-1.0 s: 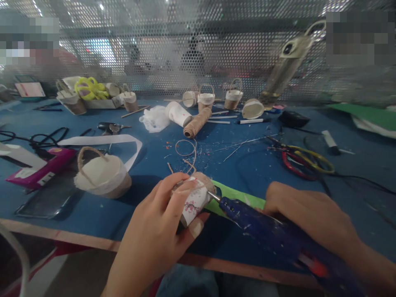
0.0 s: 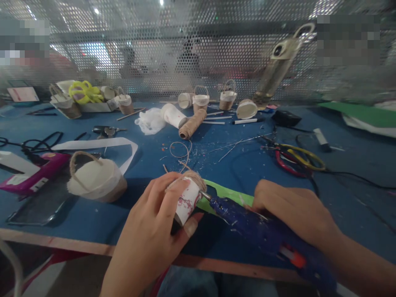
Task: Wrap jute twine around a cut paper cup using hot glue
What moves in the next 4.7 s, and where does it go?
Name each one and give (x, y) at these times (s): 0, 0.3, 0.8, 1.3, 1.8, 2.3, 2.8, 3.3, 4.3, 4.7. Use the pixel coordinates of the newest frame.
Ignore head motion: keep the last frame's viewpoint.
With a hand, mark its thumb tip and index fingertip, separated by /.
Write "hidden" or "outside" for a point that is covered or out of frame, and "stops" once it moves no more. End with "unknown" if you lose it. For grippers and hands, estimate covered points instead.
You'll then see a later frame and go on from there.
blue hot glue gun: (266, 236) (264, 235) (263, 232) (264, 235) (263, 234) (262, 234) (262, 234) (263, 232) (244, 200) (237, 188)
left hand: (190, 208)/(190, 184) (191, 205)/(189, 182) (191, 207)/(189, 183) (191, 206)/(188, 182) (191, 205)/(187, 183) (191, 206)/(186, 183) (191, 207)/(190, 184) (191, 208)/(192, 186) (182, 204)/(183, 181) (184, 208)/(197, 192)

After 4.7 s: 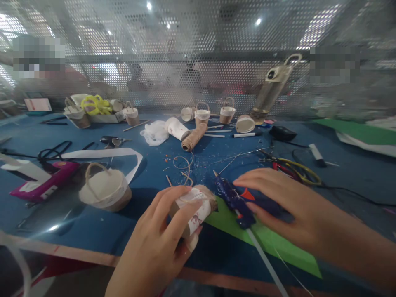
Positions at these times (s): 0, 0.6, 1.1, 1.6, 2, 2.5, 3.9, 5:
white printed paper cup: (196, 210) (192, 208) (192, 210) (190, 211) (190, 211) (190, 211) stops
jute twine strand: (187, 174) (204, 175) (203, 179) (197, 180) (199, 182) (198, 180) (198, 182) (192, 177)
left hand: (187, 219)/(200, 204) (186, 218)/(196, 200) (188, 219)/(191, 196) (190, 220)/(190, 196) (189, 219)/(190, 196) stops
right hand: (247, 203)/(232, 189) (221, 195)/(223, 203) (222, 211)/(227, 218) (219, 217)/(218, 223) (221, 211)/(219, 216) (220, 219)/(216, 226) (219, 218)/(216, 225) (215, 219)/(210, 226)

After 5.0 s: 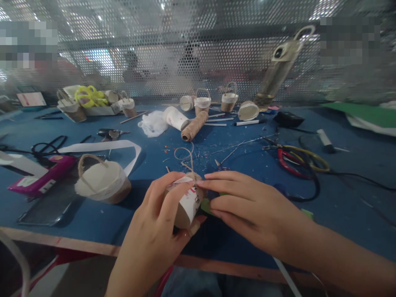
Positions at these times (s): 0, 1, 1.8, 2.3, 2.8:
jute twine strand: (192, 167) (201, 171) (202, 169) (201, 168) (205, 149)
right hand: (218, 209)/(212, 215) (226, 190)/(233, 194) (222, 198)/(221, 199) (220, 199)/(220, 203) (239, 167)/(243, 159)

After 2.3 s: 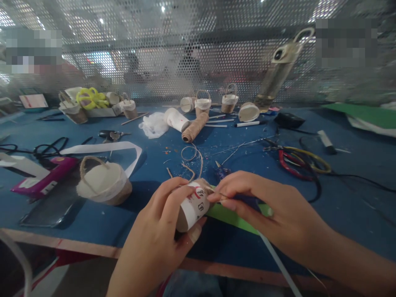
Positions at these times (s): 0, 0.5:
jute twine strand: (202, 170) (206, 151)
right hand: (221, 201)/(221, 205) (240, 169)/(243, 161)

